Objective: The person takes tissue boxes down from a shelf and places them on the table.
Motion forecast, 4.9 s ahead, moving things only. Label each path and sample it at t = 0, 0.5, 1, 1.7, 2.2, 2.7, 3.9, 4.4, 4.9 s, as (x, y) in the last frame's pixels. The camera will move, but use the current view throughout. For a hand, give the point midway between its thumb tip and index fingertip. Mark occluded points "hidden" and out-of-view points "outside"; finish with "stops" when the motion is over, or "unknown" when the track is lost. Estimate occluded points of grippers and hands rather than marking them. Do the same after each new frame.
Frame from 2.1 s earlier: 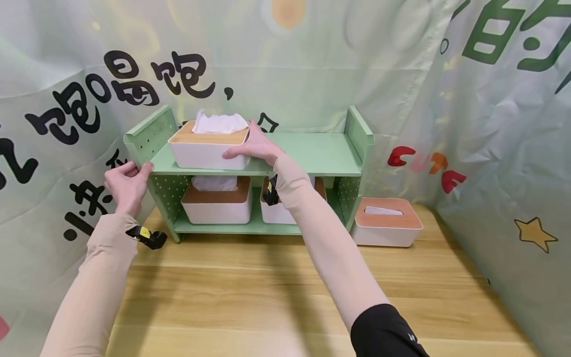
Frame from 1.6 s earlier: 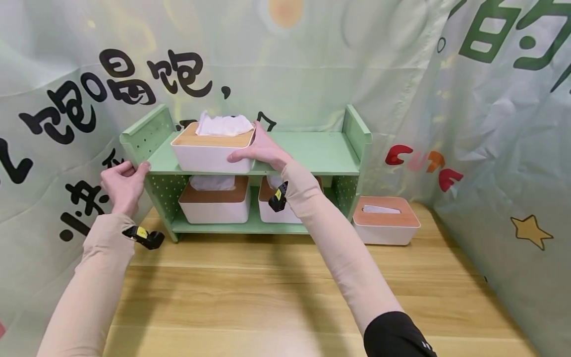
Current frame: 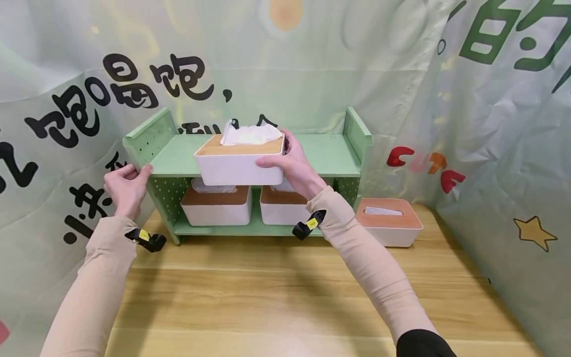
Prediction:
white tissue box with light wooden lid: (240, 159) (248, 163) (262, 167) (277, 175) (290, 184) (298, 193) (319, 222) (321, 235) (325, 246)
right hand: (268, 144) (278, 147) (291, 154) (310, 160) (322, 169) (330, 180) (346, 213) (347, 226) (352, 237)

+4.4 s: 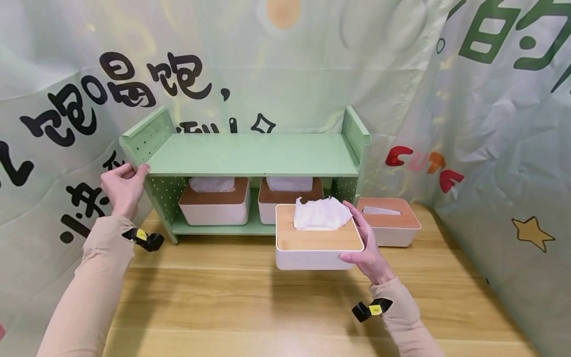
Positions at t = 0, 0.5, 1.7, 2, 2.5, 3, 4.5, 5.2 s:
white tissue box with light wooden lid: (319, 235) (323, 246) (340, 264) (349, 264) (368, 263) (385, 268) (391, 273) (390, 272)
right hand: (345, 226) (350, 237) (366, 253) (375, 254) (394, 254) (411, 258) (421, 272) (413, 256)

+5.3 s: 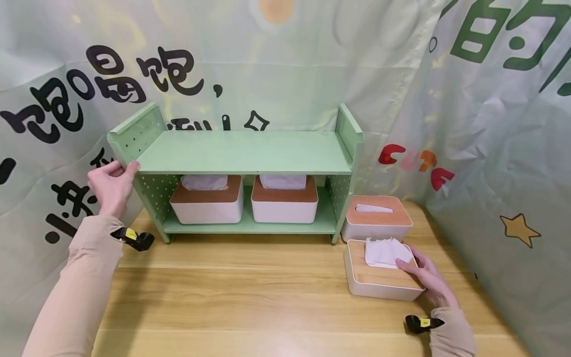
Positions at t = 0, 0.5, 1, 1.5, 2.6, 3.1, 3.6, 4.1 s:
right hand: (406, 252) (407, 250) (408, 250) (408, 250) (409, 250) (410, 249) (410, 230) (358, 230)

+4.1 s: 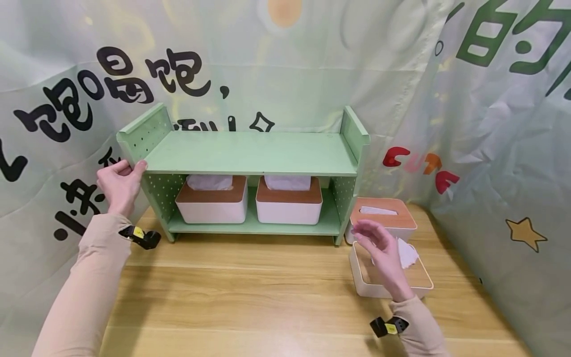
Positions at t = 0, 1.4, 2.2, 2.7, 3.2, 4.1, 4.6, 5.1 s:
right hand: (363, 231) (315, 196) (316, 191) (316, 191) (315, 194) stops

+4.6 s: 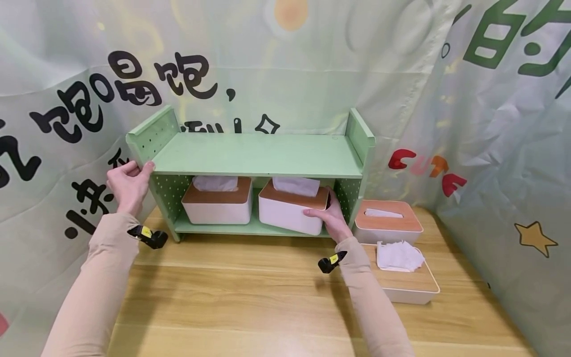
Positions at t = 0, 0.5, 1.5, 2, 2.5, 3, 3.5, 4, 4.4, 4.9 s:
white tissue box with reddish wooden lid: (294, 206) (294, 206) (295, 211) (294, 216) (295, 221) (296, 227) (297, 237) (299, 247) (301, 253) (301, 257)
right hand: (323, 198) (323, 198) (325, 205) (325, 210) (326, 214) (328, 221) (328, 230) (330, 240) (331, 245) (332, 249)

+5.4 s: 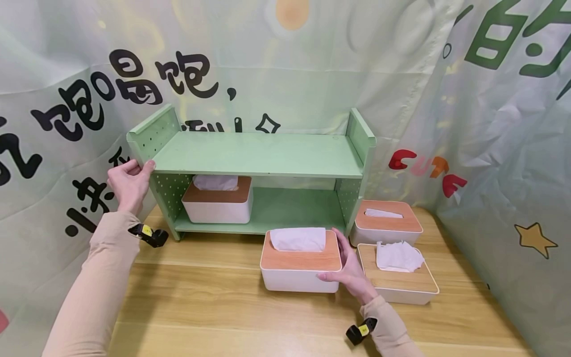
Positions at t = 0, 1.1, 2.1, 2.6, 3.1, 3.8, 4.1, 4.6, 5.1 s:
right hand: (331, 252) (330, 255) (337, 260) (339, 260) (340, 261) (340, 260) (340, 254) (342, 243) (329, 231)

